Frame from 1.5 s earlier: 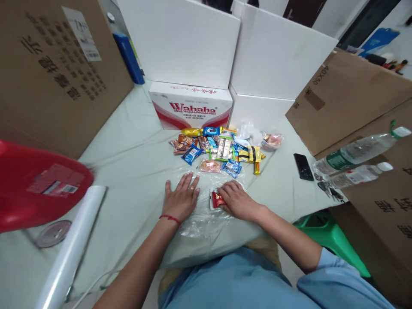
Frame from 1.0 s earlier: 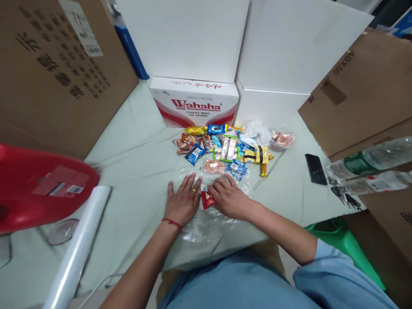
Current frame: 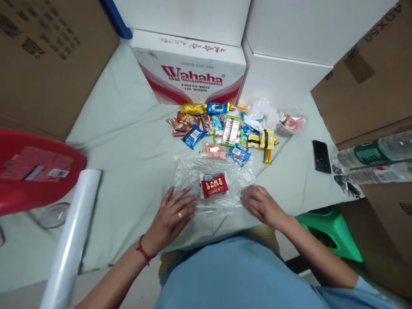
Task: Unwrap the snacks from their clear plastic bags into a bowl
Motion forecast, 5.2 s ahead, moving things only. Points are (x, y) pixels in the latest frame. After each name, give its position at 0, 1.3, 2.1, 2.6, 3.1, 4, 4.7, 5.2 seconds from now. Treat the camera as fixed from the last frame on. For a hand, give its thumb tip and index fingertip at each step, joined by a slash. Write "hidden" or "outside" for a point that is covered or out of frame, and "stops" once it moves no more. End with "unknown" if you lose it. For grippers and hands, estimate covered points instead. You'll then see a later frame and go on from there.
clear plastic wrap sheet: (216, 192) (204, 174) (208, 180) (209, 185) (223, 181) (203, 185) (211, 180) (216, 188)
left hand: (188, 215)/(194, 216) (180, 193)/(181, 182) (208, 191)/(214, 184) (174, 186)/(169, 178) (219, 195)/(221, 186) (211, 209)/(221, 197) (187, 210)/(193, 203) (220, 193)/(216, 182)
right hand: (246, 206)/(242, 205) (214, 199)/(204, 188) (214, 171)/(214, 173) (221, 196)/(206, 192) (223, 201)/(213, 199) (203, 183)/(203, 179) (212, 186)/(211, 181) (226, 187)/(218, 178)

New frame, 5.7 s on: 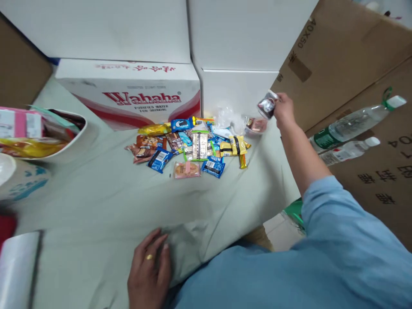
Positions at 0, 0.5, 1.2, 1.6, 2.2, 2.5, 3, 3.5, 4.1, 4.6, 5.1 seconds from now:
red snack packet: (226, 151) (246, 115) (250, 116) stops
clear plastic wrap sheet: (226, 150) (245, 115) (250, 116) stops
clear plastic wrap sheet: hidden hidden hidden hidden hidden hidden hidden hidden (213, 159) (182, 179) (191, 177)
crumpled clear plastic wad: hidden hidden hidden hidden hidden hidden hidden hidden (226, 157) (222, 166) (223, 135)
left hand: (167, 247)/(169, 235) (169, 248)/(171, 240) (267, 194)/(269, 186) (275, 198)/(276, 194) (262, 193)/(264, 197) (296, 261)/(302, 244) (204, 202)/(200, 208) (191, 191)/(196, 192) (189, 184)/(192, 180) (178, 181)/(180, 184) (192, 186)/(187, 179)

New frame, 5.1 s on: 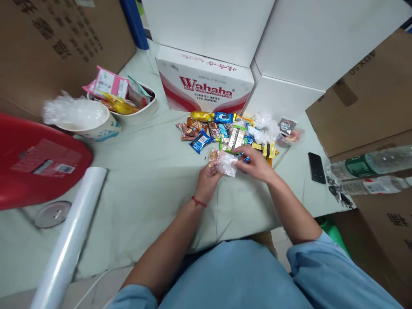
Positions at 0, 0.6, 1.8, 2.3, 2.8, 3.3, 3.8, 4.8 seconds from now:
clear plastic wrap sheet: (227, 163) (228, 170) (234, 173) (235, 171) (234, 172) (240, 167) (233, 172) (223, 169)
left hand: (226, 171)/(222, 165) (217, 169)/(211, 168) (230, 170)/(225, 173) (220, 163)/(222, 164) (229, 169)/(229, 171) (225, 167)/(221, 171) (216, 167)/(211, 171) (203, 154)/(205, 146)
right hand: (236, 157)/(235, 151) (249, 176)/(250, 177) (242, 168)/(243, 171) (249, 166)/(249, 169) (246, 171)/(248, 171) (269, 172)/(270, 173) (260, 172)/(253, 164) (256, 195)/(248, 187)

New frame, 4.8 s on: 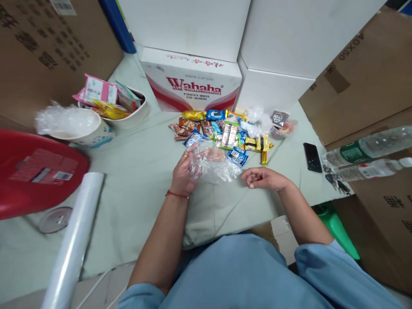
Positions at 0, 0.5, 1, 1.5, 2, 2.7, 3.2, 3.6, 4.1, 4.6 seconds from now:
clear plastic wrap sheet: (216, 165) (218, 175) (228, 172) (232, 170) (233, 175) (224, 177) (228, 181) (238, 186) (222, 199) (220, 198)
left hand: (195, 151)/(198, 144) (201, 160)/(205, 147) (205, 156)/(205, 151) (206, 162)/(202, 163) (238, 181)/(230, 183) (249, 187)/(241, 192) (237, 176)/(234, 184) (237, 186)/(235, 190) (189, 211)/(181, 205) (203, 198)/(202, 181)
right hand: (251, 188)/(243, 180) (249, 192)/(219, 164) (258, 176)/(255, 173) (263, 169)/(262, 168) (261, 180)/(255, 177) (241, 182)/(242, 182) (240, 183)/(240, 185) (250, 177)/(249, 179) (255, 181)/(253, 180) (242, 164)/(242, 169)

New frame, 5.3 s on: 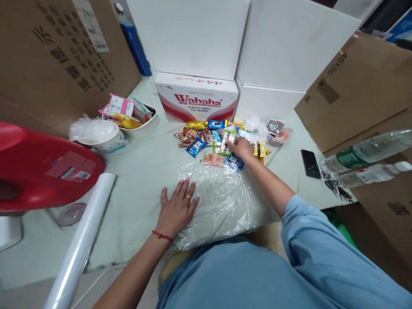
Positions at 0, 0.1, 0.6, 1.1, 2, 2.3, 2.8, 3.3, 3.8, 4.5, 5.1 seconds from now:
clear plastic wrap sheet: (216, 203) (216, 204) (217, 203) (215, 203) (215, 207) (215, 206) (212, 208) (210, 191) (199, 185) (208, 184) (216, 192)
green-edged wafer packet: (227, 142) (226, 142) (222, 147) (239, 138) (210, 191) (217, 185) (216, 194) (216, 194) (212, 194) (217, 191) (214, 191)
left hand: (195, 198)/(197, 183) (195, 199)/(197, 183) (196, 199)/(197, 183) (196, 199)/(197, 183) (196, 198)/(197, 184) (196, 198)/(197, 183) (183, 213)/(190, 192) (180, 205)/(182, 207) (166, 188)/(170, 182) (206, 201)/(214, 191) (197, 204)/(208, 196)
right hand: (228, 142)/(233, 146) (225, 143)/(231, 143) (227, 146)/(222, 142) (238, 145)/(237, 141) (216, 198)/(210, 185) (220, 197)/(217, 183) (237, 229)/(230, 211) (241, 196)/(242, 199) (223, 190)/(217, 188) (210, 165)/(210, 166) (217, 205)/(213, 207)

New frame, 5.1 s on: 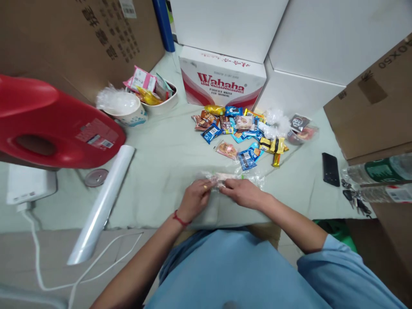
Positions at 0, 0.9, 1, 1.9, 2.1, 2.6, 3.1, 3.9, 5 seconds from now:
clear plastic wrap sheet: (227, 181) (226, 180) (223, 180) (225, 183) (230, 183) (236, 184) (222, 180) (218, 174) (293, 124)
green-edged wafer packet: (225, 179) (228, 178) (226, 177) (223, 182) (224, 182) (231, 182) (221, 180) (218, 174) (294, 123)
left hand: (207, 189)/(218, 184) (218, 191)/(228, 185) (217, 192)/(228, 185) (202, 184)/(199, 182) (209, 184)/(209, 184) (226, 198)/(234, 183) (224, 197)/(232, 186) (200, 191)/(203, 188) (194, 171)/(192, 173)
right hand: (226, 194)/(221, 195) (234, 204)/(223, 198) (238, 196)/(229, 188) (226, 191)/(214, 187) (225, 192)/(214, 188) (253, 185)/(255, 181) (231, 175)/(230, 176) (224, 176)/(226, 176) (294, 129)/(294, 122)

